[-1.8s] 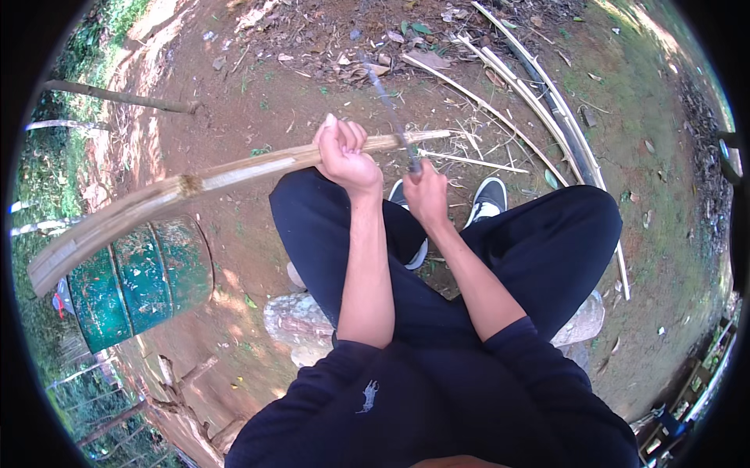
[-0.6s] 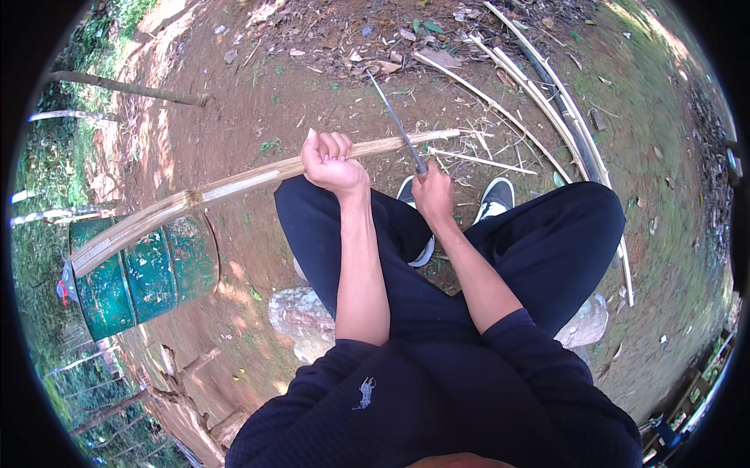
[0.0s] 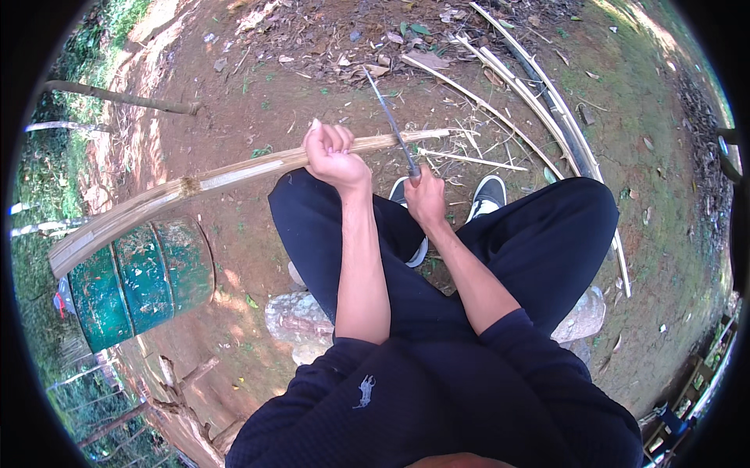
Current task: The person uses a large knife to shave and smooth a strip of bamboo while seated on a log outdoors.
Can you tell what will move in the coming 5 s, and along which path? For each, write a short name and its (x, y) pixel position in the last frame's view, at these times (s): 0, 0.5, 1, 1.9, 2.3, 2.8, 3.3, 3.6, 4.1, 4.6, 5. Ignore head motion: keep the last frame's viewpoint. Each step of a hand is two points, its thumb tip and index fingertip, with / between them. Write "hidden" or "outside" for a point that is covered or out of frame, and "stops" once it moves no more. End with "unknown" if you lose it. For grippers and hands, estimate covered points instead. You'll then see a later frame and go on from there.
long split bamboo strip: (323, 152) (328, 149) (327, 145) (336, 146) (336, 145) (328, 147) (334, 143) (320, 145) (306, 167) (286, 168) (301, 161)
large knife with red handle: (395, 129) (414, 131) (418, 129) (447, 142) (449, 147) (438, 144) (451, 147) (449, 130) (478, 123) (477, 87) (435, 94)
left hand: (312, 125)/(328, 151) (319, 116)/(335, 146) (303, 119)/(320, 146) (322, 117)/(337, 147) (317, 114)/(332, 145) (301, 121)/(318, 148) (305, 119)/(324, 147) (246, 143)/(278, 175) (181, 208)/(217, 242) (192, 208)/(228, 234) (220, 181)/(256, 210)
right hand: (411, 179)/(417, 179) (426, 179)/(433, 175) (428, 173)/(435, 173) (449, 178)/(454, 181) (452, 180)/(456, 182) (450, 180)/(455, 181) (457, 178)/(461, 181) (453, 167)/(459, 166) (490, 144)/(496, 146) (475, 135)/(482, 137) (452, 139)/(462, 139)

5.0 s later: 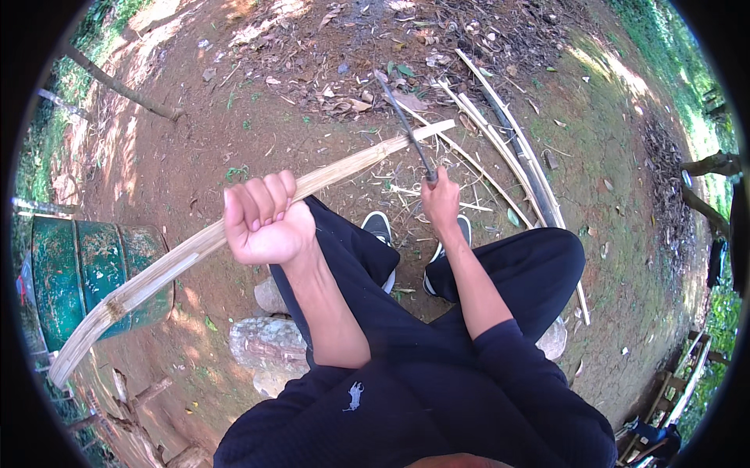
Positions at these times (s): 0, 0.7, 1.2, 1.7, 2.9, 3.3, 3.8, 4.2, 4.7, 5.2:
long split bamboo strip: (305, 185) (317, 180) (318, 182) (318, 186) (295, 156) (333, 156) (334, 155) (337, 176) (329, 187) (319, 189)
large knife with red handle: (412, 137) (434, 153) (440, 145) (421, 145) (505, 110) (419, 129) (506, 116) (480, 126) (434, 167) (367, 180)
left hand: (223, 192)/(254, 226) (249, 183)/(277, 215) (242, 186)/(267, 217) (241, 182)/(266, 216) (289, 149)/(296, 143) (324, 144)/(337, 142) (284, 156)/(304, 164) (242, 183)/(300, 202) (321, 153)/(343, 193) (308, 159)/(321, 199)
right hand: (424, 179)/(433, 180) (438, 188)/(445, 189) (445, 189)/(450, 186) (433, 187)/(439, 184) (480, 155)/(484, 165) (432, 184)/(441, 183) (478, 155)/(478, 168) (467, 166)/(476, 183) (431, 203)/(440, 215) (383, 221)/(391, 222)

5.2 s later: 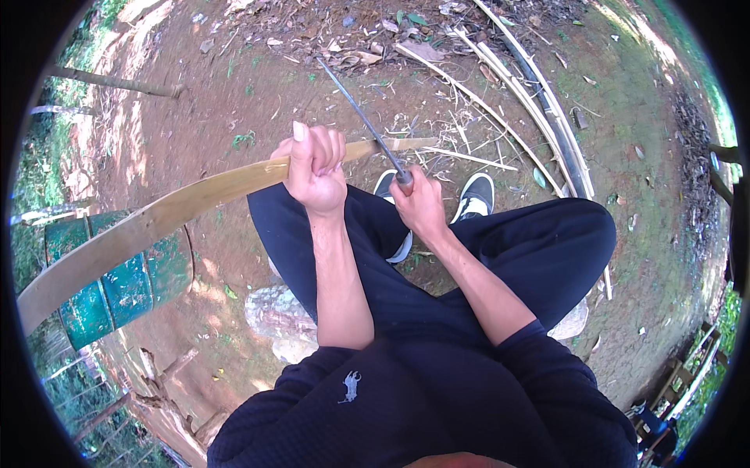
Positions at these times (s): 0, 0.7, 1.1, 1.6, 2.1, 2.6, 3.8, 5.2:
long split bamboo strip: (309, 161) (311, 159) (297, 167) (306, 155) (306, 150) (297, 142) (293, 149) (264, 206)
large knife with red handle: (377, 138) (405, 136) (409, 139) (400, 134) (419, 138) (393, 122) (396, 121) (411, 116)
left hand: (292, 129)/(314, 172) (281, 128)/(305, 172) (263, 142)/(287, 180) (273, 124)/(296, 167) (257, 122)/(283, 162) (269, 127)/(299, 139) (268, 133)/(299, 137) (108, 324)/(103, 259)
right hand: (396, 183)/(406, 184) (416, 173)/(424, 177) (425, 175)/(432, 177) (415, 173)/(422, 167) (433, 179)/(438, 182) (397, 170)/(405, 172) (402, 171)/(410, 171) (411, 158)/(419, 166)

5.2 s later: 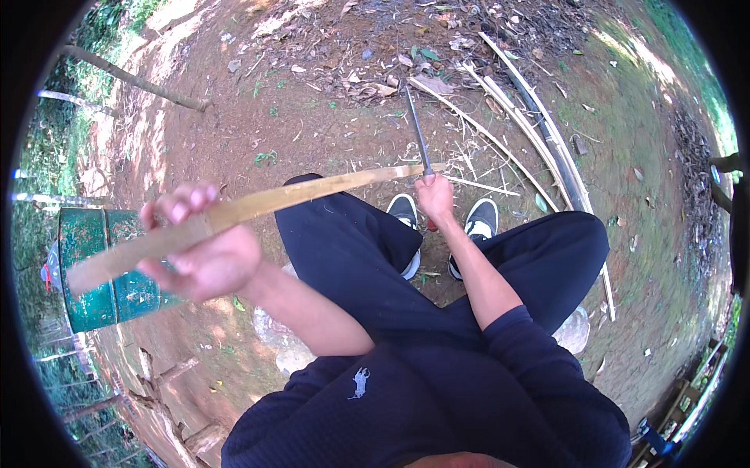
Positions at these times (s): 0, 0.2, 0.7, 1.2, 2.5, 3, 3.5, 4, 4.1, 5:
long split bamboo strip: (299, 193) (305, 217) (411, 152) (381, 151) (366, 155) (371, 153) (381, 150) (370, 150) stops
large knife with red handle: (421, 143) (431, 138) (530, 121) (431, 122) (381, 150) (412, 136) (446, 131) (393, 159) (390, 154) (442, 131)
left hand: (136, 273)/(149, 212) (112, 319)/(156, 307) (326, 166)/(356, 187) (258, 171)/(303, 198) (257, 177)/(296, 197) (266, 177)/(307, 200) (266, 173)/(306, 199) (250, 176)/(279, 195) (251, 177)/(280, 195) (263, 168)/(297, 193)
right hand: (420, 182)/(427, 189) (429, 174)/(436, 181) (505, 149)/(511, 158) (432, 182)/(441, 183) (397, 193)/(407, 190) (416, 186)/(424, 187) (436, 181)/(442, 183) (410, 186)/(421, 184) (408, 192)/(417, 188) (443, 173)/(451, 175)

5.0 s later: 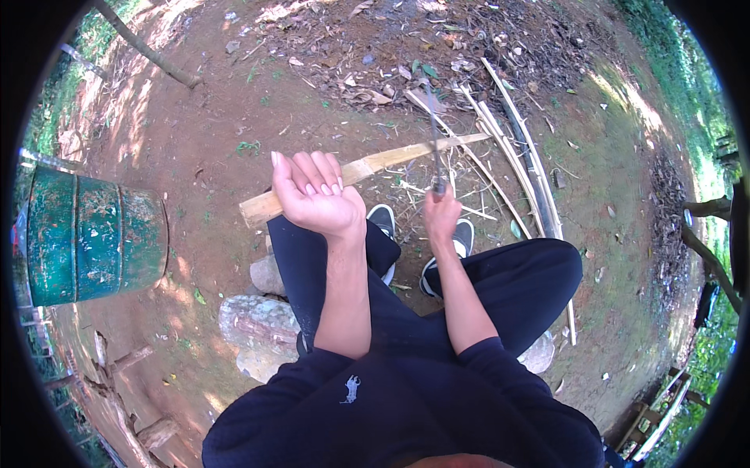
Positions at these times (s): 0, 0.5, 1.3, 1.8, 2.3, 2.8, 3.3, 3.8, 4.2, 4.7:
long split bamboo strip: (389, 158) (382, 157) (378, 156) (370, 162) (363, 174) (372, 161) (367, 177) (378, 192) (380, 194) (355, 195)
large knife with red handle: (435, 149) (449, 147) (442, 158) (453, 161) (465, 181) (462, 161) (391, 165) (439, 171) (358, 189) (382, 174)
left hand: (268, 158)/(301, 192) (262, 159)/(293, 189) (262, 157)/(289, 191) (214, 180)/(251, 213) (164, 209)/(201, 240) (213, 184)/(236, 229) (289, 250)/(263, 247) (328, 273)/(280, 259) (321, 279)/(277, 260) (298, 263)/(264, 253)
right hand: (429, 190)/(437, 192) (443, 187)/(450, 190) (438, 193)/(444, 195) (444, 196)/(451, 199) (450, 209)/(458, 209) (452, 192)/(457, 196) (406, 230)/(416, 227) (441, 222)/(449, 222) (399, 241)/(412, 242) (409, 232)/(420, 228)

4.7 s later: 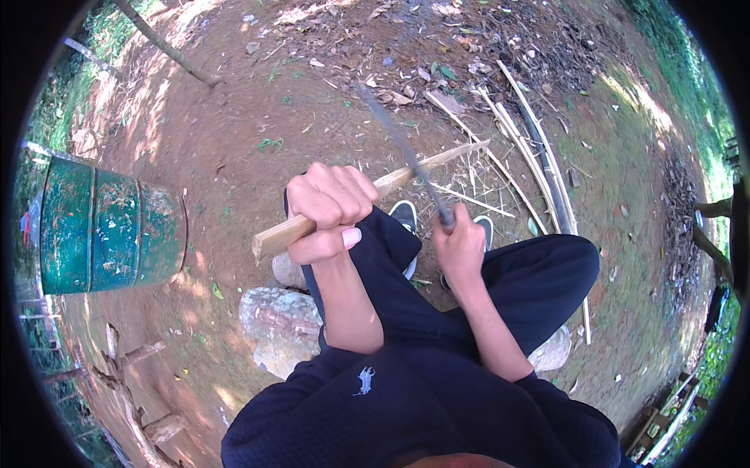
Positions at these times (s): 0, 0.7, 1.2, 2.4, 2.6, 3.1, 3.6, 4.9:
long split bamboo strip: (404, 174) (428, 168) (424, 170) (415, 167) (417, 161) (419, 157) (415, 146) (375, 98)
large knife with red handle: (415, 166) (476, 168) (412, 171) (432, 159) (491, 188) (466, 170) (508, 185) (568, 168)
left hand: (347, 236)/(312, 226) (360, 238)/(318, 221) (348, 244)/(310, 228) (333, 238)/(301, 226) (324, 226)/(295, 216) (345, 211)/(324, 210) (458, 155)/(426, 133) (446, 100)/(435, 102)
right hand: (439, 223)/(450, 219) (471, 210)/(476, 209) (438, 216)/(447, 215) (457, 190)/(465, 190) (488, 208)/(491, 210) (471, 201)/(476, 207) (516, 223)/(529, 233) (544, 194)/(552, 214)

